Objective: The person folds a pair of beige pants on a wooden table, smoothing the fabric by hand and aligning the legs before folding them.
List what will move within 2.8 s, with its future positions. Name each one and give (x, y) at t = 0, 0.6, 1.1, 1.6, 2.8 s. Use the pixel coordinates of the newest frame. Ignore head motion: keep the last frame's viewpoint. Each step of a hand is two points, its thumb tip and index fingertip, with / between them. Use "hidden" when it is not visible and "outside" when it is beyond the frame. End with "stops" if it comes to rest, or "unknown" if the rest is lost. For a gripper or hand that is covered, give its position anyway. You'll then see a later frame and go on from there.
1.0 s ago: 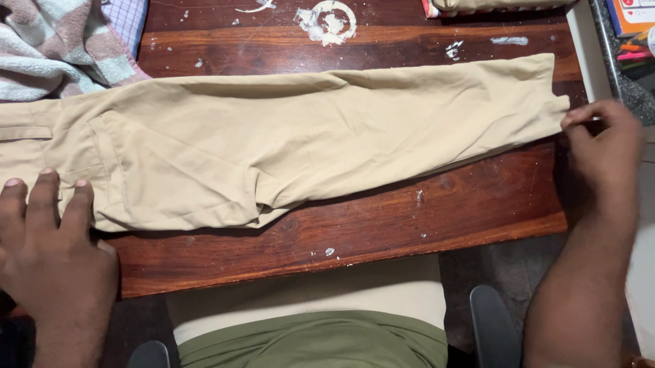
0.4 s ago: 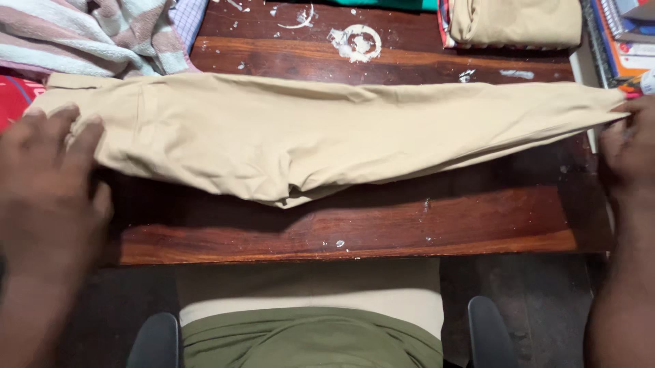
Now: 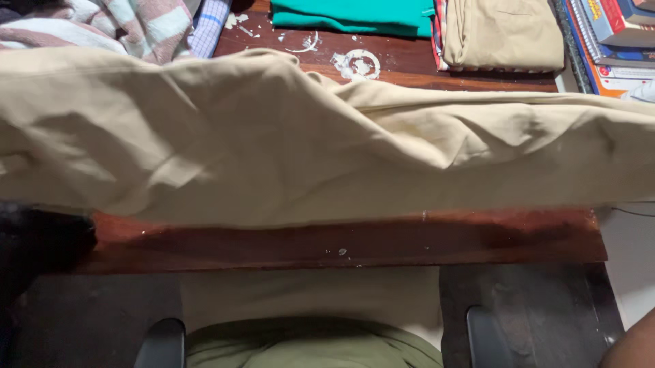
beige pants: (302, 148) (319, 167) (293, 150) stops
left hand: (114, 153)/(90, 121) (148, 140)/(105, 111) (233, 171)/(219, 132) (241, 187)/(229, 140) (287, 183)/(280, 144)
right hand: (597, 137)/(608, 129) (547, 148)/(554, 138) (374, 184)/(373, 154) (238, 192)/(238, 150) (309, 201)/(302, 165)

